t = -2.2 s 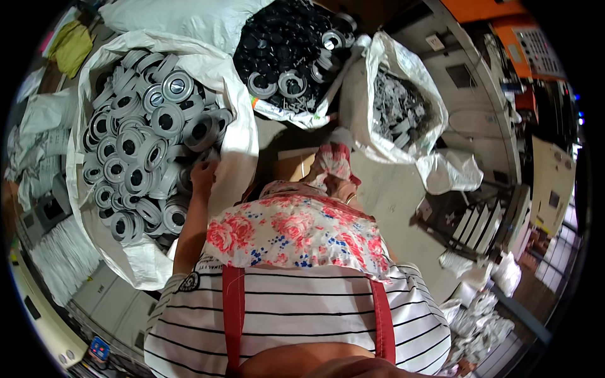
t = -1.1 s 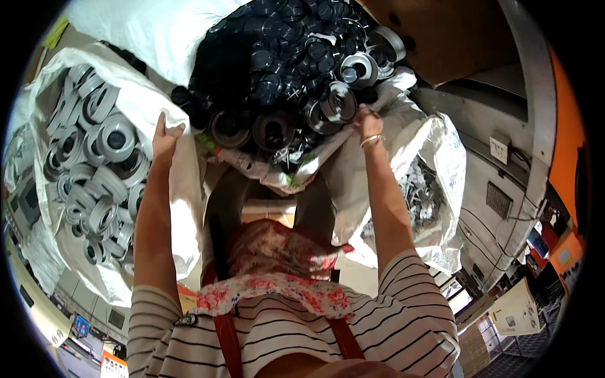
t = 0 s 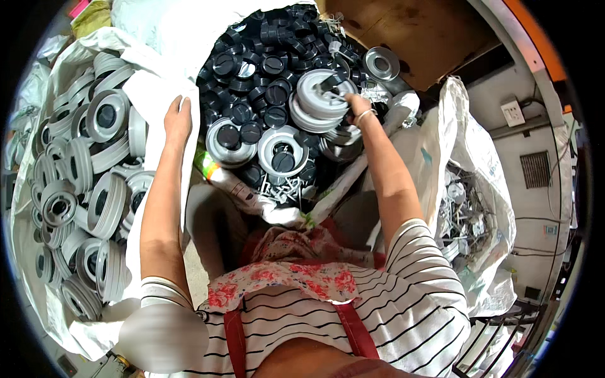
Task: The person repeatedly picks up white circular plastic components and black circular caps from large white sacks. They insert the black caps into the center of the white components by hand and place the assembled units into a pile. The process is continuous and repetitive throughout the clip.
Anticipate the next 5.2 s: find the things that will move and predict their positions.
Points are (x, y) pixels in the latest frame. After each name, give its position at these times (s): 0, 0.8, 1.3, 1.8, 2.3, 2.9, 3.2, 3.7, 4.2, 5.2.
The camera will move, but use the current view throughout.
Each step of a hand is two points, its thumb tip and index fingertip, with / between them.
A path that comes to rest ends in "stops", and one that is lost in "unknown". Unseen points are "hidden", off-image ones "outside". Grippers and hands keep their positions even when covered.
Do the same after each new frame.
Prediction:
gray plastic ring: (230, 142) (221, 144) (225, 156) (223, 136) (223, 111) (254, 105) (267, 160) (207, 123) (220, 116) (246, 132)
gray plastic ring: (324, 94) (301, 165) stops
gray plastic ring: (381, 63) (381, 63) (381, 63) (357, 33) (263, 120) (263, 120) (263, 120) (263, 120) (263, 120) (261, 125)
gray plastic ring: hidden hidden (329, 81) (329, 81) (329, 90) (330, 97) stops
black round cap: hidden hidden hidden hidden hidden hidden hidden (240, 82) (247, 93) (258, 133)
left hand: (187, 101)/(181, 97) (216, 148)/(211, 149) (217, 146)/(206, 145) (222, 128)/(203, 127) (221, 115)/(203, 107) (220, 113)/(221, 107) (268, 207)/(267, 158) (209, 123)/(203, 118) (217, 125)/(217, 117) (246, 161)/(246, 140)
right hand: (346, 94)/(346, 101) (373, 74)/(369, 82) (368, 65)/(361, 64) (342, 54)/(336, 56) (308, 110)/(317, 94) (268, 98)/(281, 71) (270, 139)/(269, 118) (244, 87)/(246, 74) (258, 83)/(259, 80) (250, 151)/(258, 119)

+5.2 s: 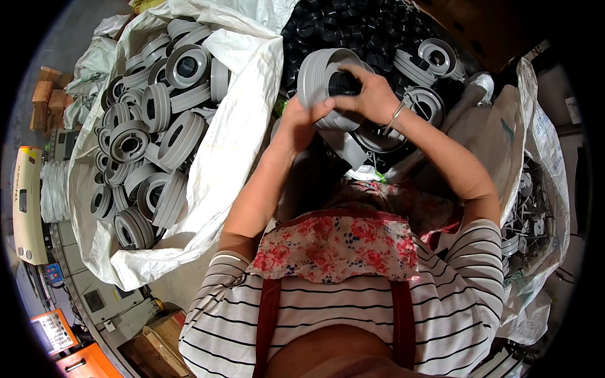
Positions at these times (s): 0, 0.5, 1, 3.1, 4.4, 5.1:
gray plastic ring: (331, 87) (230, 50) (146, 153) stops
gray plastic ring: (342, 146) (342, 146) (342, 146) (345, 146) (318, 98) (331, 106)
gray plastic ring: (345, 80) (344, 83) (332, 74) (178, 95) stops
black round cap: (343, 84) (239, 103) (143, 141) hidden hidden hidden
black round cap: hidden hidden (366, 55) hidden (181, 90) (181, 90)
black round cap: hidden hidden hidden (390, 76) (347, 85) (344, 103)
left hand: (332, 101)/(332, 87) (270, 71)/(238, 57) (307, 70)/(320, 71) (336, 139)/(331, 102) (316, 100)/(323, 93) (326, 115)/(329, 103)
right hand: (336, 96)/(344, 71) (342, 94)/(354, 81) (361, 67)/(366, 73) (389, 79)/(398, 74) (337, 103)/(348, 76) (337, 126)/(338, 102)

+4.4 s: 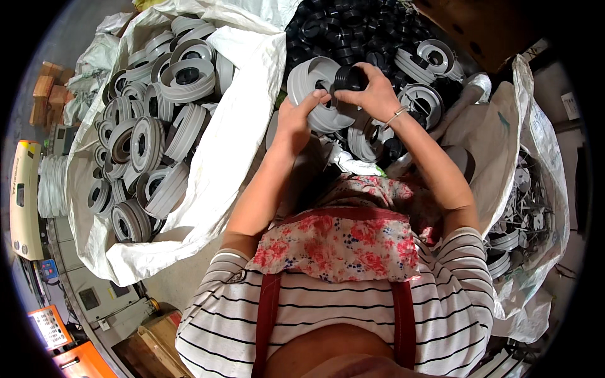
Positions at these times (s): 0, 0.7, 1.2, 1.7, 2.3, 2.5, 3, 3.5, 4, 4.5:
gray plastic ring: (320, 93) (332, 100) (198, 33) (189, 76) stops
gray plastic ring: (365, 137) (365, 137) (365, 132) (351, 113) (325, 88) (332, 90) (335, 111) (331, 102) (330, 105) (322, 99)
black round cap: (349, 80) (345, 97) (267, 79) (188, 73) stops
black round cap: hidden hidden hidden hidden (333, 88) (342, 91) (346, 116) (344, 103) (343, 103) (331, 97)
left hand: (319, 91)/(325, 85) (329, 104)/(332, 94) (259, 47)/(206, 40) (341, 142)/(353, 120) (317, 86)/(327, 84) (323, 93)/(334, 87) (319, 99)/(329, 104) (332, 108)/(334, 102) (324, 103)/(331, 105) (330, 110)/(328, 108)
right hand: (339, 95)/(350, 70) (339, 116)/(340, 94) (362, 106)/(354, 94) (360, 95)/(372, 91) (345, 95)/(351, 79) (340, 103)/(342, 73) (355, 129)/(331, 101) (338, 120)/(336, 87) (338, 114)/(337, 85) (338, 104)/(345, 109)

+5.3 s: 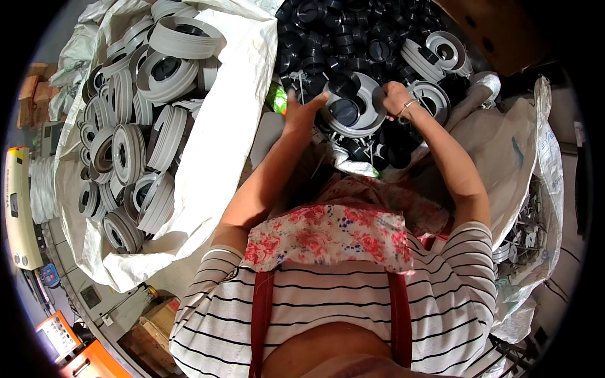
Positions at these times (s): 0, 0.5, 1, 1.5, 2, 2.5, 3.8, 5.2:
gray plastic ring: (353, 104) (340, 84) (321, 64) (333, 90) (334, 120) (335, 82) (194, 75) (194, 75)
gray plastic ring: (423, 60) (423, 60) (423, 60) (423, 60) (423, 60) (423, 60) (409, 57) (367, 68)
black round cap: (253, 79) (192, 74) (192, 74) (192, 74) (192, 74) (192, 74) hidden hidden
black round cap: (381, 96) (363, 74) (354, 62) (347, 94) (341, 126) (349, 85) (194, 76) (194, 76)
black round cap: hidden hidden hidden hidden hidden hidden (417, 51) (379, 67)
left hand: (323, 92)/(317, 87) (349, 107)/(341, 92) (316, 66)/(317, 59) (332, 96)/(332, 87) (327, 90)/(336, 98) (348, 102)/(348, 98) (375, 94)/(367, 62) (367, 64)/(372, 59)
right hand: (383, 103)/(384, 106) (369, 70)/(376, 66) (369, 54)/(370, 47) (355, 116)/(344, 76) (360, 138)/(338, 114) (357, 80)/(355, 110) (419, 78)/(422, 70) (379, 85)/(379, 47)

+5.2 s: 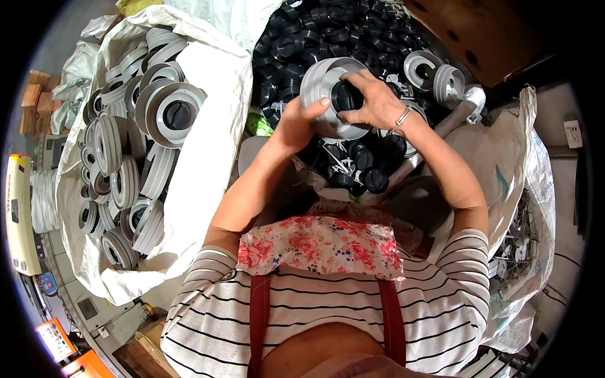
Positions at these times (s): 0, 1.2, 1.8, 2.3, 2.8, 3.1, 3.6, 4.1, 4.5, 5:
gray plastic ring: (337, 97) (119, 86) (131, 86) (131, 86) (131, 86) (131, 86) (131, 86) hidden hidden hidden
gray plastic ring: (422, 69) (422, 69) (422, 69) (404, 64) (374, 110) (347, 141) stops
gray plastic ring: (449, 85) (446, 79) (350, 68) (317, 39) (280, 38) (280, 49) (314, 56) (320, 95) (299, 68) (133, 110)
gray plastic ring: hidden hidden (440, 70) (440, 70) (402, 80) hidden hidden hidden hidden (406, 83)
black round cap: (346, 96) (140, 63) hidden hidden hidden hidden hidden hidden hidden hidden
black round cap: hidden hidden hidden hidden hidden (348, 36) (333, 52) (342, 89) (222, 84) (143, 96)
left hand: (326, 99)/(336, 91) (180, 58)/(140, 64) (338, 75)/(339, 76) (302, 55)/(298, 56) (299, 49)/(286, 47) (292, 50)/(282, 50) (306, 55)/(316, 48) (317, 82)/(325, 76) (306, 107)/(266, 53) (135, 117)/(128, 106)
right hand: (345, 115)/(344, 76) (425, 70)/(446, 73) (368, 97)/(368, 75) (412, 70)/(436, 67) (381, 81)/(383, 73) (346, 47)/(345, 39) (336, 68)/(328, 32) (342, 104)/(333, 76) (322, 57)/(307, 80) (311, 119)/(319, 129)

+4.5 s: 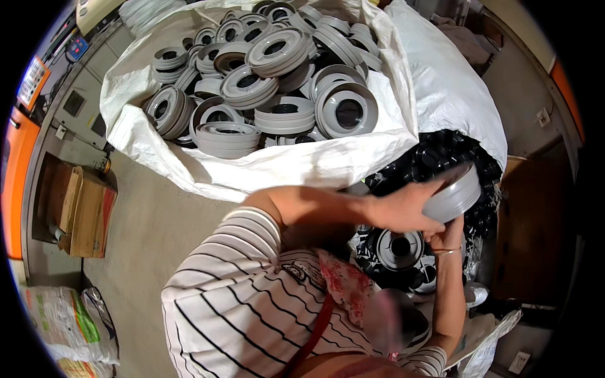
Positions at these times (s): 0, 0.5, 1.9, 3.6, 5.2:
gray plastic ring: (400, 247) (400, 247) (395, 239) (421, 214) hidden
gray plastic ring: (451, 194) (335, 68) hidden hidden hidden
gray plastic ring: hidden (455, 247) (455, 247) (455, 247) (419, 205)
black round cap: (393, 135) (328, 61) hidden hidden hidden
left hand: (444, 221)/(459, 176) (308, 63)/(311, 49) (379, 262)/(392, 246) (418, 228)/(419, 217) (439, 207)/(441, 208)
right hand: (460, 199)/(437, 198) (407, 215)/(401, 225) (436, 245)/(440, 234) (424, 226)/(423, 231) (430, 224)/(446, 203)

